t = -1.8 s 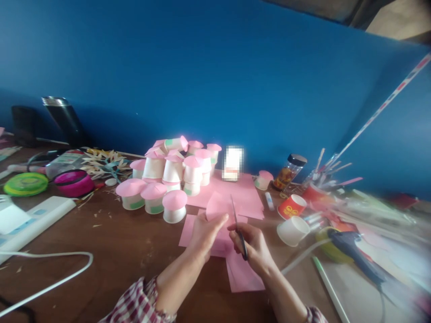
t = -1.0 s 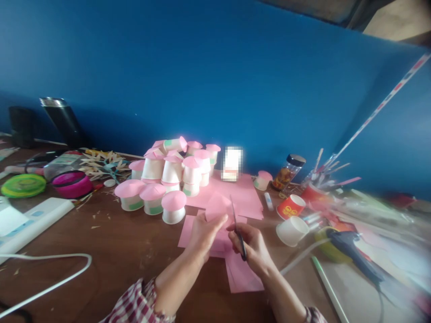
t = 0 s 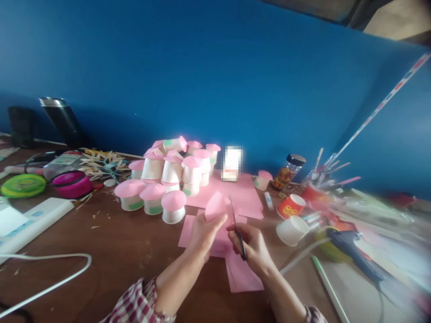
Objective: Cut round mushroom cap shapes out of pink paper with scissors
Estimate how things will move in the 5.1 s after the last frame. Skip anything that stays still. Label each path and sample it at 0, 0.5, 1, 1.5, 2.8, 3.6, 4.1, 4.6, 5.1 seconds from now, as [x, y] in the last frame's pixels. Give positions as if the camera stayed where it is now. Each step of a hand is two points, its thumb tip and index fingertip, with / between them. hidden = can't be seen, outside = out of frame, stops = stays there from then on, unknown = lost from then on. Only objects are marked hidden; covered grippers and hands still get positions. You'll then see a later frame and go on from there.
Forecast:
right hand: [229, 233]/[227, 230] [228, 235]/[228, 230] [229, 234]/[228, 230] [229, 234]/[227, 230] [229, 234]/[228, 231] [231, 232]/[229, 230] [229, 235]/[234, 240] [230, 234]/[231, 236] [231, 232]/[229, 231]

